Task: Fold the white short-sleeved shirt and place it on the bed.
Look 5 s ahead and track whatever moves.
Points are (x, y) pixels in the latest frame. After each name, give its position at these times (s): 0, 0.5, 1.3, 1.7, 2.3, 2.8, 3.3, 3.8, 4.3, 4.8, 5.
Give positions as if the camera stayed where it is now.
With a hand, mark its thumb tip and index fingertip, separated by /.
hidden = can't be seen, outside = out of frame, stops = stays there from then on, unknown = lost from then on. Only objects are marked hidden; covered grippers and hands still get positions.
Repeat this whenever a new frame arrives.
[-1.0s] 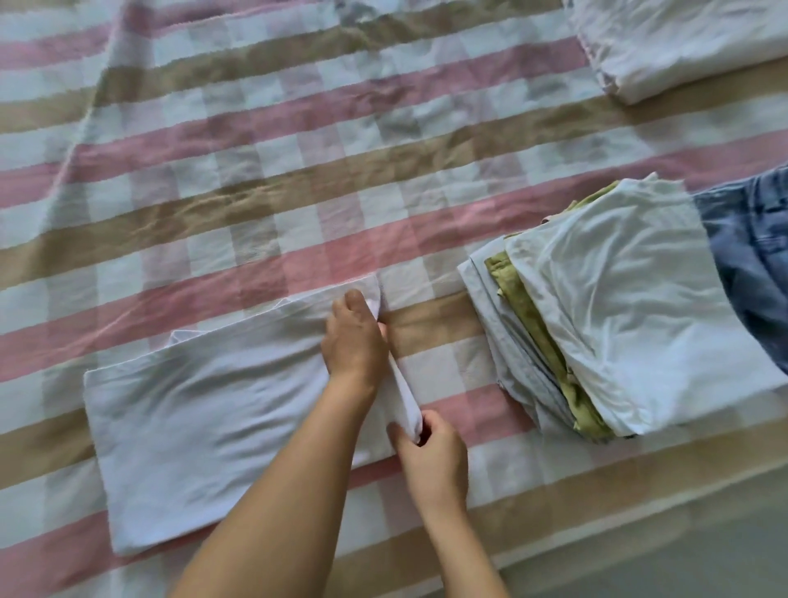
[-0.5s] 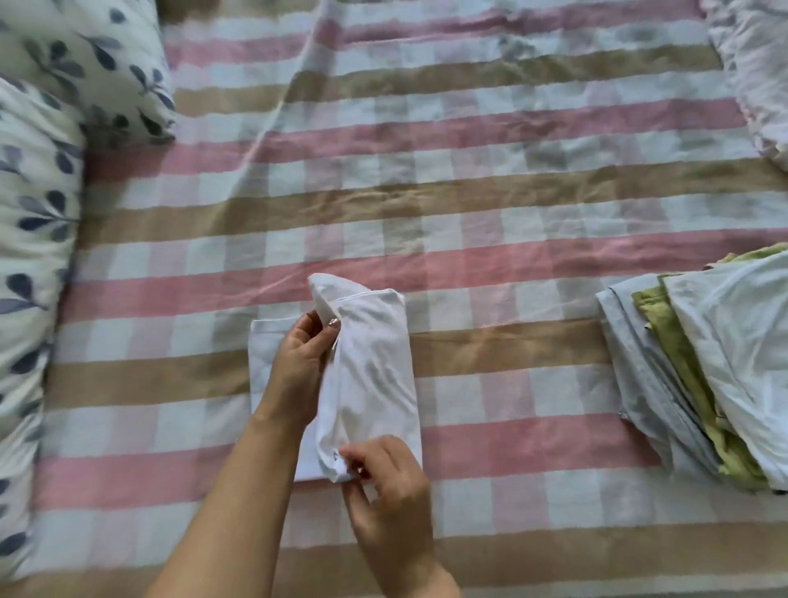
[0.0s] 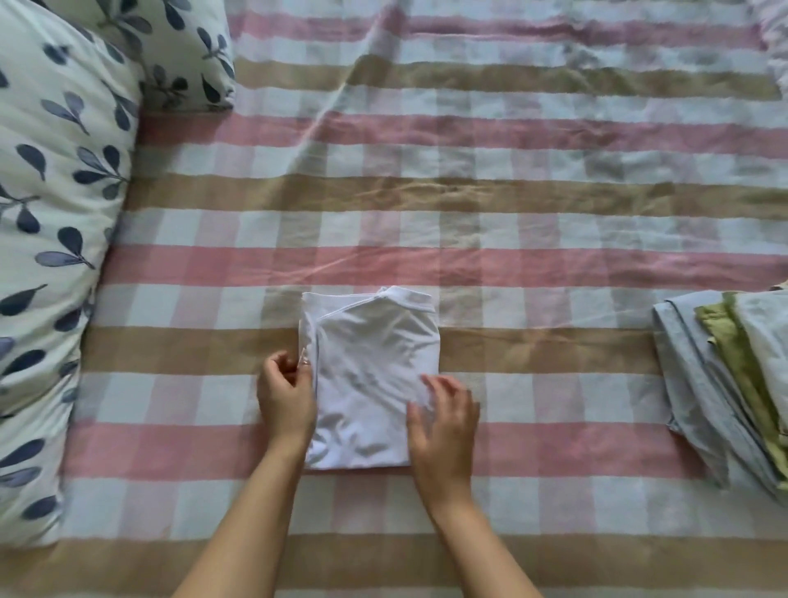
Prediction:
white short-sleeved shirt: (369, 379) (371, 384) outside outside outside outside outside outside outside outside outside
stack of folded shirts: (739, 376) (739, 376) (739, 376) (739, 376) (739, 376) (739, 376) (739, 376) (742, 400) (743, 399) outside outside
left hand: (300, 358)/(288, 353) (337, 369)/(333, 360) outside outside outside outside outside outside/(665, 366) (786, 369)/(734, 373) outside outside
right hand: (412, 396)/(420, 372) (416, 363)/(414, 378) outside outside outside outside outside outside outside outside outside

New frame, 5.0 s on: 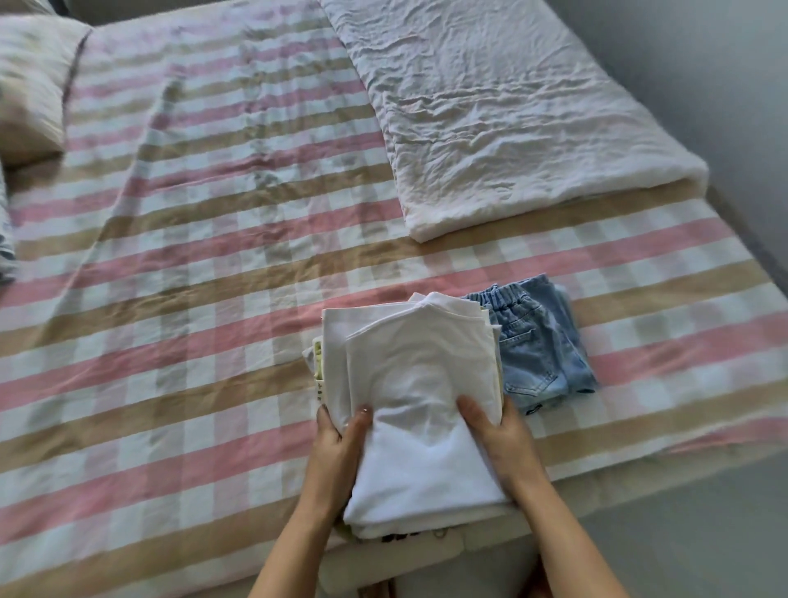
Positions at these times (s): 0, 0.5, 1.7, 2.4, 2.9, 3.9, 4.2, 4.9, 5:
white short-sleeved shirt: (416, 413) (691, 433) (757, 263) (738, 259) stops
stack of folded shirts: (414, 427) (733, 454) (748, 276) (711, 283) stops
stack of folded blue jeans: (536, 343) (536, 343) (536, 343) (536, 343) (536, 343) (517, 344) (517, 346) (605, 301) (613, 299)
left hand: (366, 403)/(344, 394) (639, 425)/(596, 397) (736, 260)/(687, 264) (761, 236)/(741, 208) (735, 241)/(724, 226) (497, 346)/(432, 358) (498, 348)/(475, 352) (592, 302)/(567, 299) (591, 300)/(578, 296)
right hand: (460, 401)/(468, 387) outside/(754, 405) outside outside/(787, 207) (732, 239)/(730, 220) (543, 330)/(563, 324) (537, 342)/(551, 337) (626, 294)/(636, 287) (636, 290)/(641, 285)

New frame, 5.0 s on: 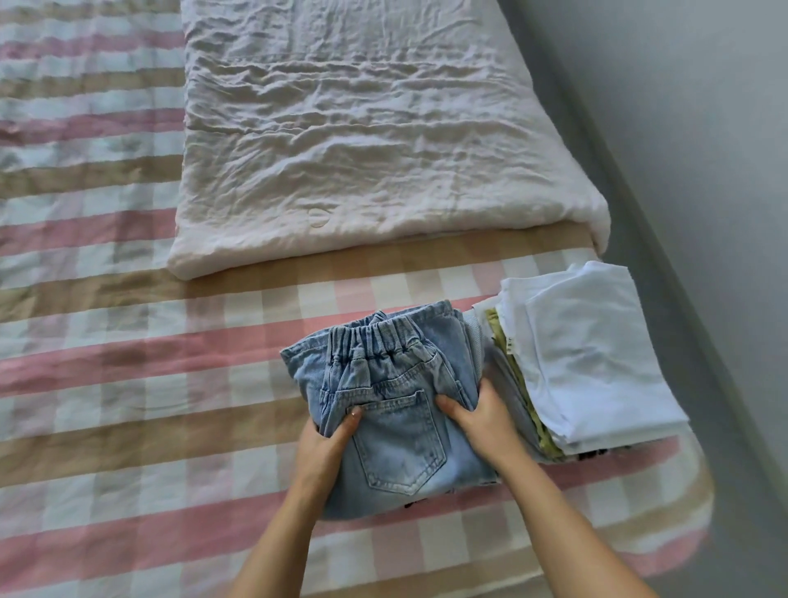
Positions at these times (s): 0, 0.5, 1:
left hand: (360, 410)/(353, 397) (350, 397)/(348, 396) (405, 394)/(401, 356)
right hand: (433, 395)/(454, 381) (434, 397)/(454, 386) (423, 402)/(441, 357)

